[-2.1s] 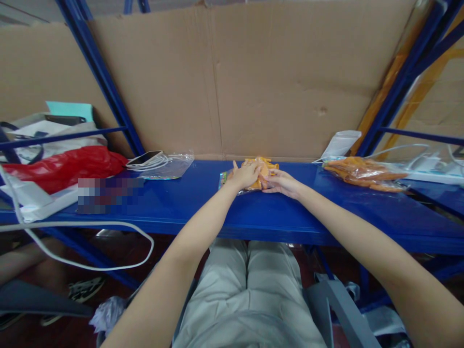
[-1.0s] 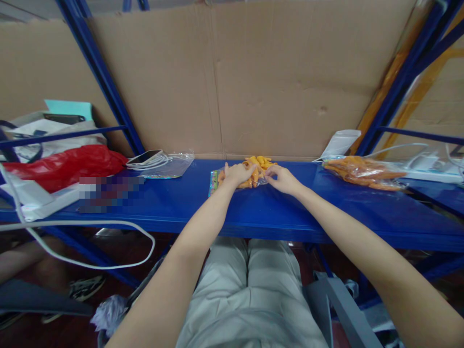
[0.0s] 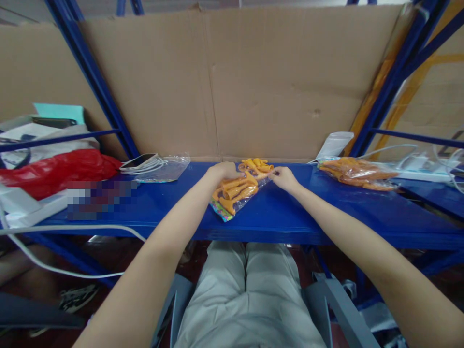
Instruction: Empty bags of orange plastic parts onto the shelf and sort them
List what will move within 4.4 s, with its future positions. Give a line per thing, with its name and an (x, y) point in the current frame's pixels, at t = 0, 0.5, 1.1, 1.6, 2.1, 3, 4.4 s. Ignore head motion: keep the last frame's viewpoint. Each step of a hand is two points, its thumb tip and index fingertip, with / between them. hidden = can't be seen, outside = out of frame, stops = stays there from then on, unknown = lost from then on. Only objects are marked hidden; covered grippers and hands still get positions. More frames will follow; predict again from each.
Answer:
clear plastic bag with colorful header: (238, 190) (241, 191) (240, 191) (239, 192) (239, 193) (233, 158) (243, 141)
bunch of orange plastic parts: (236, 190) (240, 193) (240, 193) (239, 194) (238, 194) (233, 158) (251, 171)
left hand: (246, 176)/(235, 176) (243, 178)/(242, 172) (244, 177)/(245, 174) (223, 166)/(226, 166) (227, 181)/(225, 181) (217, 152)/(220, 150) (241, 142)/(230, 130)
right hand: (270, 175)/(269, 180) (262, 167)/(261, 170) (260, 168)/(263, 167) (269, 164)/(267, 156) (267, 201)/(251, 186) (243, 163)/(238, 149) (257, 129)/(252, 132)

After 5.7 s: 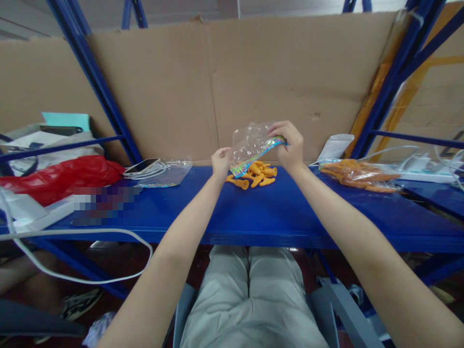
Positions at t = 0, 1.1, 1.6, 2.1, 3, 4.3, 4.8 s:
clear plastic bag with colorful header: (254, 147) (254, 171) (256, 173) (261, 169) (260, 162) (263, 146) (263, 145)
left hand: (232, 152)/(231, 146) (233, 158)/(238, 155) (236, 156)/(244, 159) (240, 155)/(244, 162) (238, 159)/(237, 167) (239, 156)/(232, 168) (238, 155)/(231, 167)
right hand: (273, 139)/(262, 137) (274, 155)/(274, 157) (276, 159)/(279, 161) (278, 151)/(280, 158) (278, 150)/(280, 160) (283, 147)/(284, 158) (279, 145)/(281, 159)

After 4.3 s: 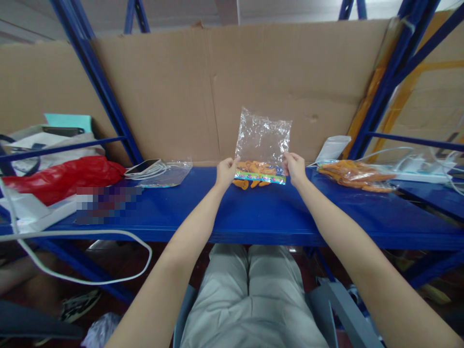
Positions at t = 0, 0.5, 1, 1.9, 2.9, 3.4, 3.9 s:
clear plastic bag with colorful header: (262, 147) (262, 146) (255, 160) (259, 173) (264, 171) (282, 156) (266, 146)
left hand: (239, 157)/(232, 169) (238, 156)/(231, 168) (231, 154)/(232, 162) (234, 160)/(235, 164) (236, 159)/(234, 162) (260, 185)/(274, 167) (245, 163)/(260, 153)
right hand: (282, 148)/(283, 158) (278, 146)/(280, 159) (269, 153)/(273, 166) (280, 154)/(280, 157) (289, 153)/(287, 154) (304, 152)/(303, 153) (295, 148)/(293, 147)

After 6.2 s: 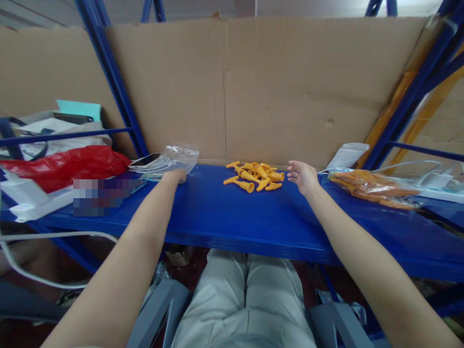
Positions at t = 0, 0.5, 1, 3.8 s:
right hand: (290, 163)/(290, 162) (290, 163)/(290, 161) (290, 164)/(291, 162) (346, 165)/(351, 160)

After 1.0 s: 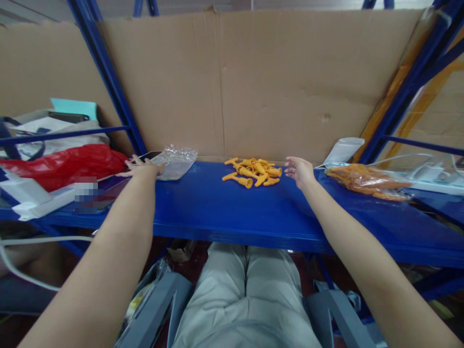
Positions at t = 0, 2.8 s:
left hand: (169, 159)/(148, 157) (239, 171)/(245, 168)
right hand: (286, 159)/(287, 158) (341, 160)/(346, 155)

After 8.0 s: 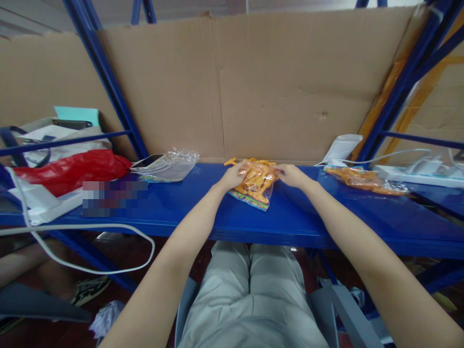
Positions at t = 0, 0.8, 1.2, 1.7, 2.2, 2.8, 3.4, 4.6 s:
clear bag of orange parts: (256, 185) (257, 189) (258, 189) (255, 189) (256, 190) (252, 193) (251, 194) (248, 176)
left hand: (243, 173)/(248, 163) (247, 172)/(244, 171) (246, 170)/(244, 170) (242, 166)/(243, 164) (243, 167)/(239, 168) (238, 163)/(240, 167) (237, 161)/(237, 165) (228, 155)/(231, 159)
right hand: (277, 172)/(266, 170) (274, 170)/(268, 171) (271, 171)/(268, 173) (270, 172)/(264, 174) (265, 172)/(265, 176) (266, 167)/(267, 175) (268, 162)/(269, 170) (257, 177)/(254, 174)

